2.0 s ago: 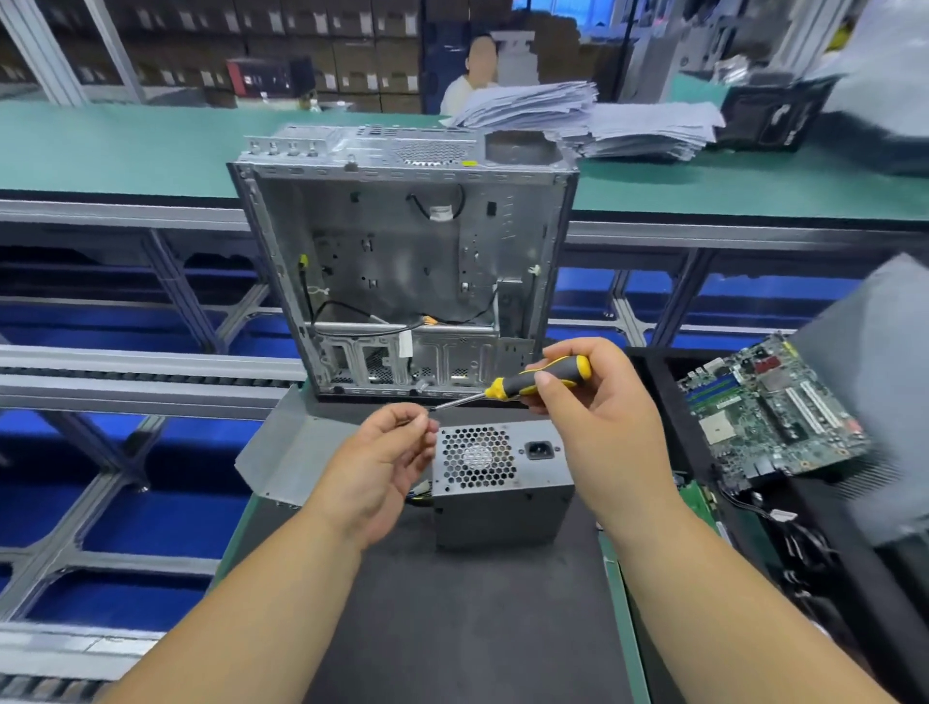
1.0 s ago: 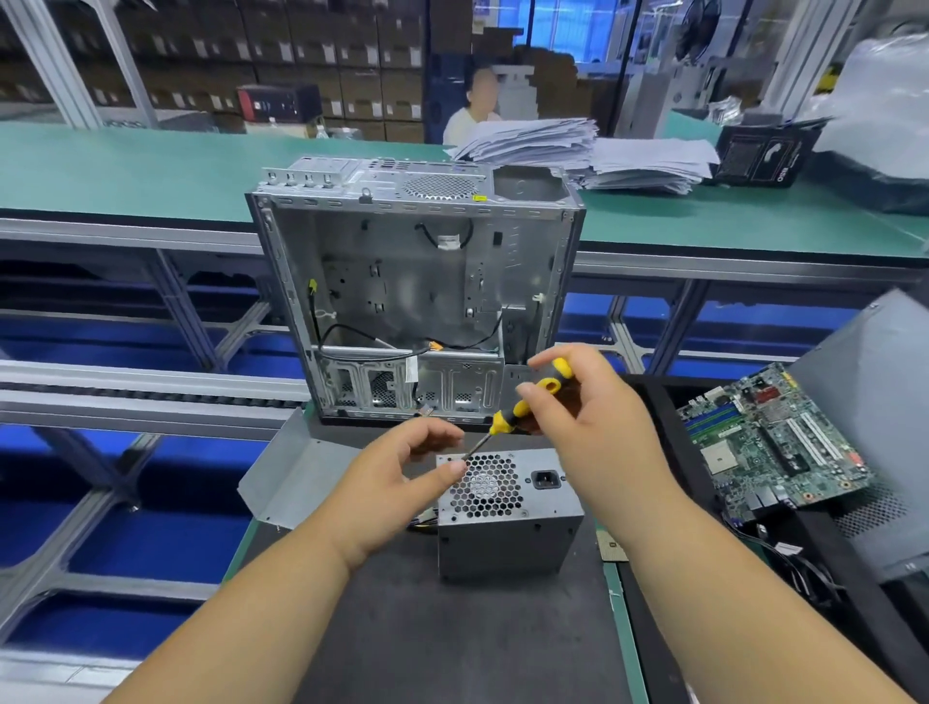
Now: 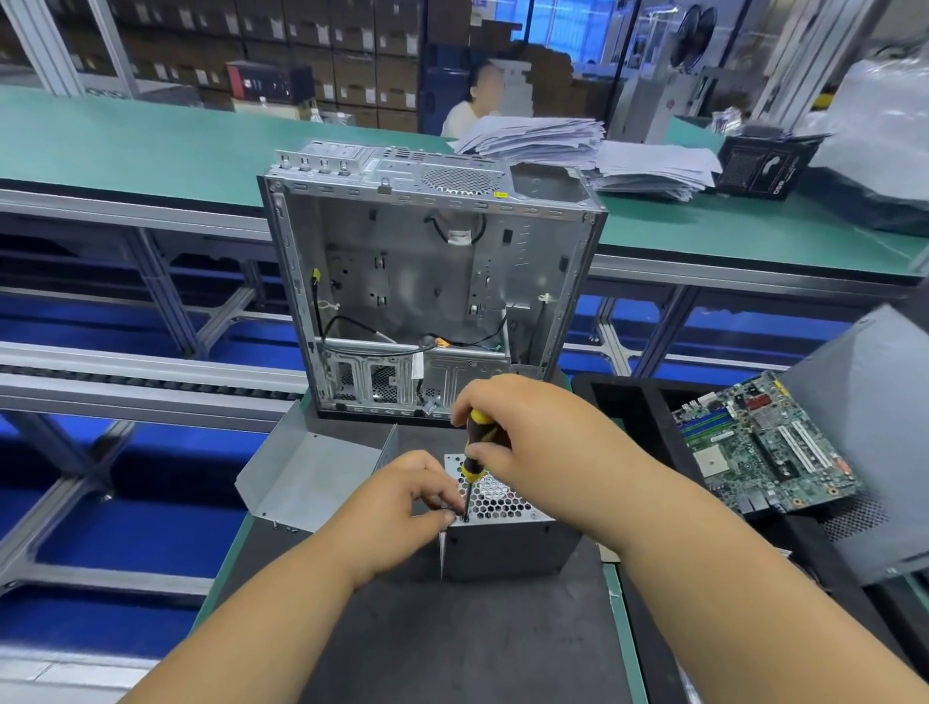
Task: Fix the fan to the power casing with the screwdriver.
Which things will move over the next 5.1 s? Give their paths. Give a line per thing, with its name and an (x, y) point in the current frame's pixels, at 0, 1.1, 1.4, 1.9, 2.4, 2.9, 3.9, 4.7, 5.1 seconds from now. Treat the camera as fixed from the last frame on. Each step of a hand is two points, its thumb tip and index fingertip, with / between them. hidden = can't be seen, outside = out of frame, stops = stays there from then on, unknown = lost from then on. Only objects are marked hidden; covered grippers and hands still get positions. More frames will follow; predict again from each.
yellow and black screwdriver: (473, 453) (482, 443) (482, 427) (484, 442) (485, 432) (478, 445) (472, 441) (472, 433) (475, 451)
left hand: (450, 516)/(464, 514) (501, 473)/(489, 447) (500, 474)/(472, 452) (499, 480)/(473, 458) (483, 473)/(489, 462) (500, 488)/(474, 468) (480, 475)/(479, 463) (473, 458)/(480, 445) (448, 472)/(440, 469)
right hand: (466, 443)/(455, 422) (473, 424)/(464, 405) (447, 427)/(489, 416) (459, 434)/(485, 421) (460, 435)/(462, 413) (452, 447)/(494, 426) (478, 441)/(443, 386) (475, 439)/(471, 389) (472, 452)/(460, 420)

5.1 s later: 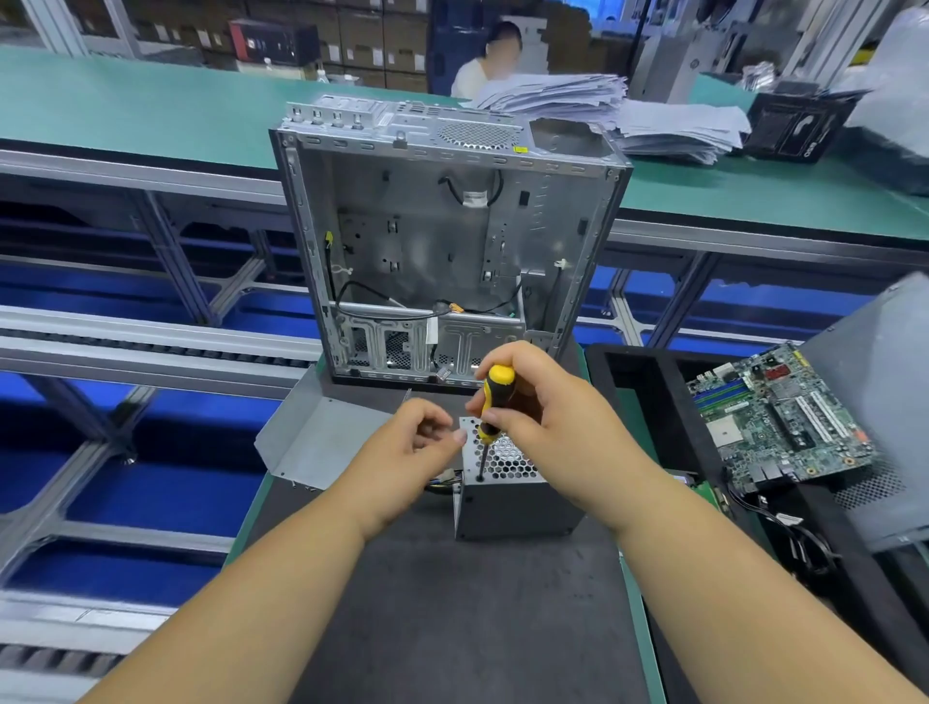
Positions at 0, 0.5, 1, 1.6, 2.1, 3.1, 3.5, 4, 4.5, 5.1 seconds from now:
yellow and black screwdriver: (493, 409) (494, 415) (508, 408) (508, 403) (496, 408) (492, 407) (498, 409) (497, 413) (500, 406) (557, 374)
left hand: (465, 432)/(456, 430) (472, 467)/(470, 474) (473, 463)/(468, 467) (472, 463)/(467, 468) (471, 469)/(467, 471) (471, 468)/(468, 471) (468, 471)/(468, 473) (469, 468)/(466, 469) (470, 468)/(468, 472) (473, 464)/(466, 478)
right hand: (490, 411)/(479, 378) (468, 427)/(505, 408) (477, 400)/(483, 381) (487, 400)/(526, 384) (496, 406)/(471, 365) (494, 409)/(474, 377) (491, 423)/(495, 409) (473, 421)/(475, 398) (482, 425)/(497, 412) (539, 369)/(556, 373)

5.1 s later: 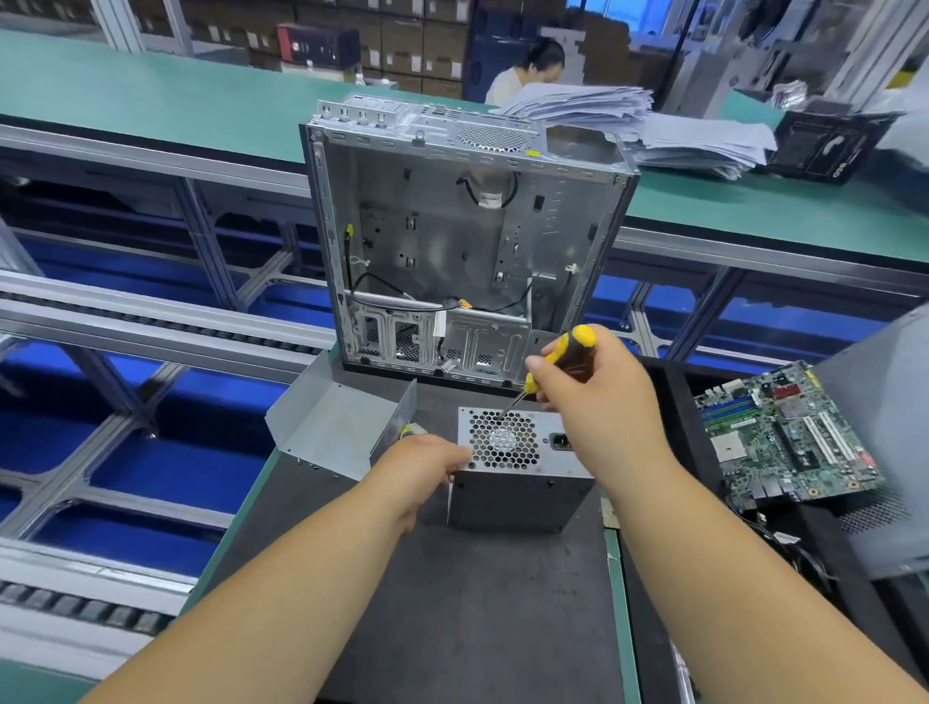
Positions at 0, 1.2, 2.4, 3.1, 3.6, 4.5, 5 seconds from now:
yellow and black screwdriver: (549, 366) (440, 360) (522, 344) (561, 344) (537, 331) (486, 339) (493, 335)
small screw: hidden (292, 458) (437, 382) (472, 386) (483, 378) (467, 395) (470, 401)
left hand: (468, 452)/(459, 464) (286, 462)/(295, 443) (421, 396)/(431, 389) (465, 390)/(474, 384) (446, 402)/(471, 367) (470, 423)/(473, 410) (471, 424)/(474, 408)
right hand: (532, 360)/(548, 365) (436, 354)/(434, 355) (527, 326)/(524, 334) (561, 335)/(560, 330) (531, 319)/(540, 319) (469, 338)/(480, 327) (463, 330)/(483, 322)

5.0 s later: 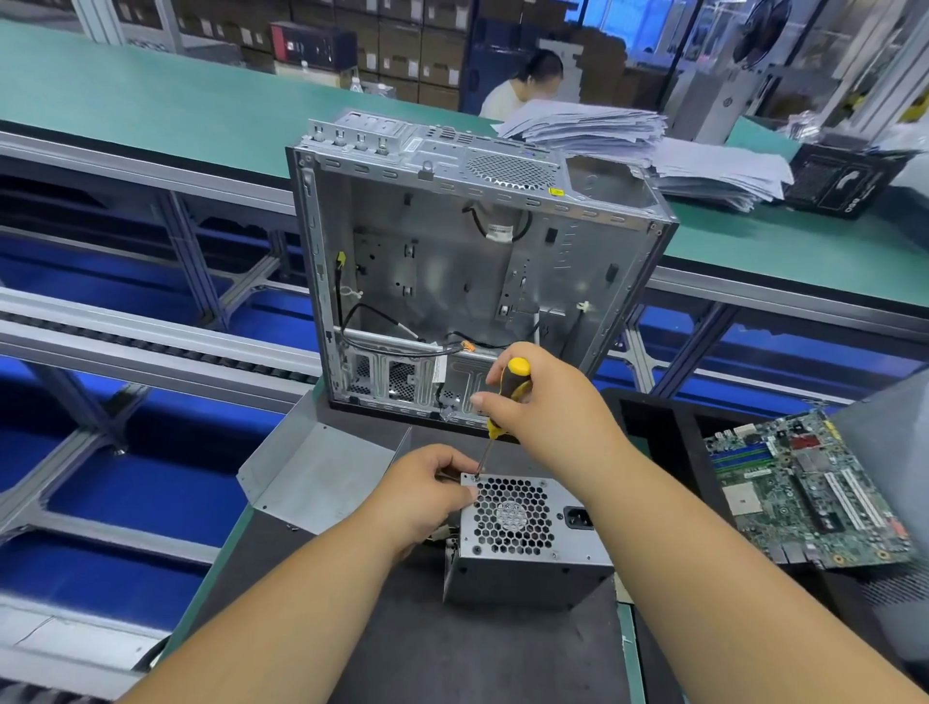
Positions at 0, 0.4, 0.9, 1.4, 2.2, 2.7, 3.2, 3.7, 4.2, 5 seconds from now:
yellow and black screwdriver: (507, 401) (496, 406) (489, 397) (505, 400) (510, 407) (493, 411) (550, 400) (587, 488) (590, 535) (589, 570)
power supply unit with fan grille and cables: (528, 540) (529, 538) (531, 539) (526, 539) (527, 538) (530, 537) (529, 538) (530, 549) (528, 575) (525, 559)
left hand: (474, 490)/(478, 472) (473, 490)/(477, 473) (473, 490)/(478, 472) (473, 490)/(478, 471) (472, 490)/(477, 473) (472, 490)/(476, 473) (465, 493)/(478, 477) (480, 497)/(482, 496) (484, 532)/(497, 528) (478, 609)/(494, 575)
right hand: (471, 394)/(494, 384) (471, 420)/(494, 411) (487, 401)/(472, 380) (471, 404)/(499, 399) (475, 406)/(503, 403) (487, 424)/(483, 414) (539, 392)/(538, 387) (571, 500)/(585, 510) (562, 571)/(608, 553) (591, 559)/(577, 561)

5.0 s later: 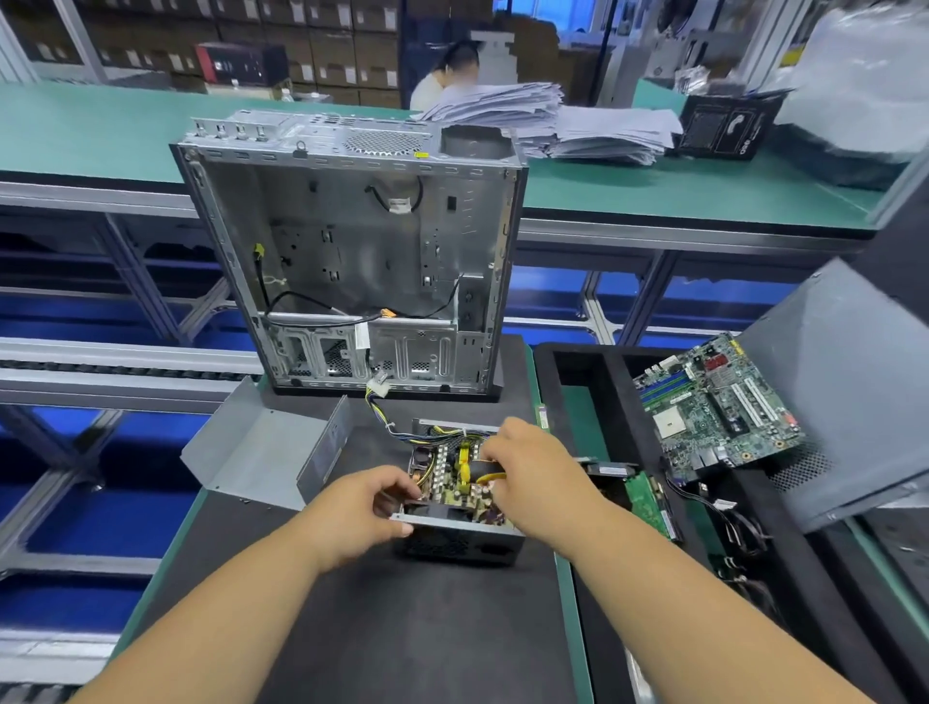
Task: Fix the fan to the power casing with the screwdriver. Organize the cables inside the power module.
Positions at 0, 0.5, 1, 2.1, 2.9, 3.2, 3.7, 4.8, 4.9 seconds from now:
yellow and black screwdriver: (491, 476) (518, 479) (570, 517) hidden (567, 566) stops
left hand: (409, 533)/(420, 502) (451, 442)/(471, 450) (463, 472)/(474, 470) (478, 483)/(491, 475) (506, 499)/(508, 495) (513, 500)/(513, 496) (492, 474)/(509, 477) (478, 478)/(502, 475) (478, 476)/(503, 475)
right hand: (500, 472)/(487, 475) (531, 489)/(497, 471) (574, 562)/(557, 525) (516, 519)/(512, 515) (524, 498)/(512, 482) (528, 506)/(517, 498) (505, 532)/(512, 533) (512, 523)/(512, 524) (514, 520)/(513, 522)

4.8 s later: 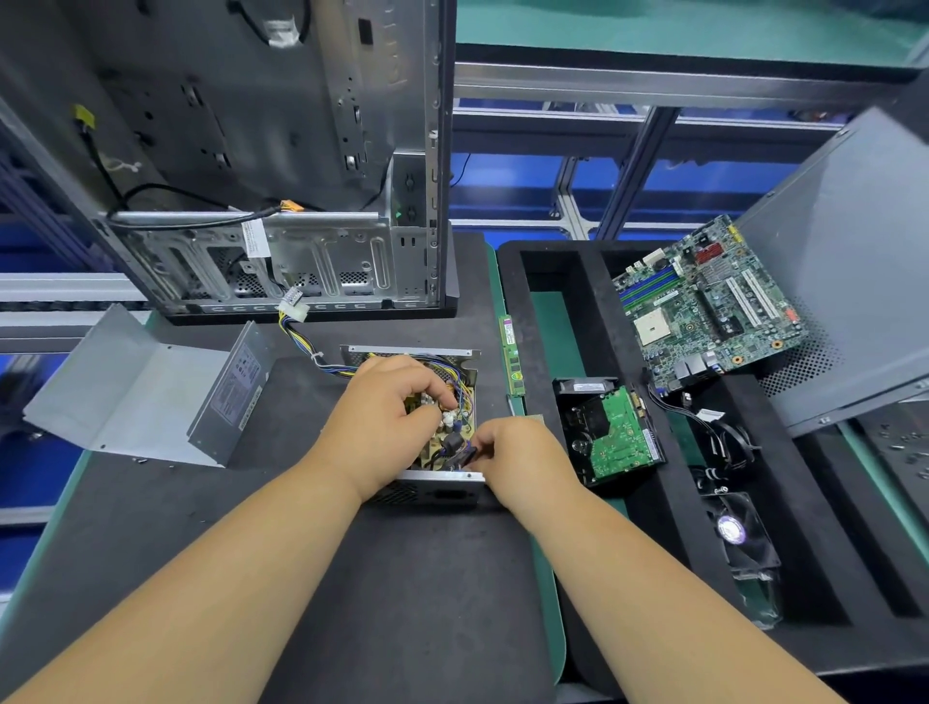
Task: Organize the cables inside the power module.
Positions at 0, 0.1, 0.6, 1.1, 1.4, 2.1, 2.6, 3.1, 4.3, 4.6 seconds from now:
power supply unit with fan grille and cables: (415, 428) (416, 428) (403, 426) (406, 429) (400, 433) (398, 436) (397, 431) (390, 433) (398, 502) (393, 504)
left hand: (426, 412)/(454, 408) (426, 411)/(456, 408) (304, 372)/(305, 361) (318, 361)/(332, 359) (323, 358)/(327, 354) (334, 413)/(335, 420) (274, 352)/(281, 348) (272, 337)/(277, 333) (322, 466)/(292, 464) (320, 468)/(289, 467)
right hand: (473, 458)/(473, 457) (474, 454)/(475, 454) (495, 429)/(488, 431) (420, 359)/(414, 332) (368, 355)/(369, 334) (368, 373)/(371, 364) (363, 367)/(370, 362) (357, 357)/(369, 345) (411, 352)/(422, 348) (404, 365)/(411, 359)

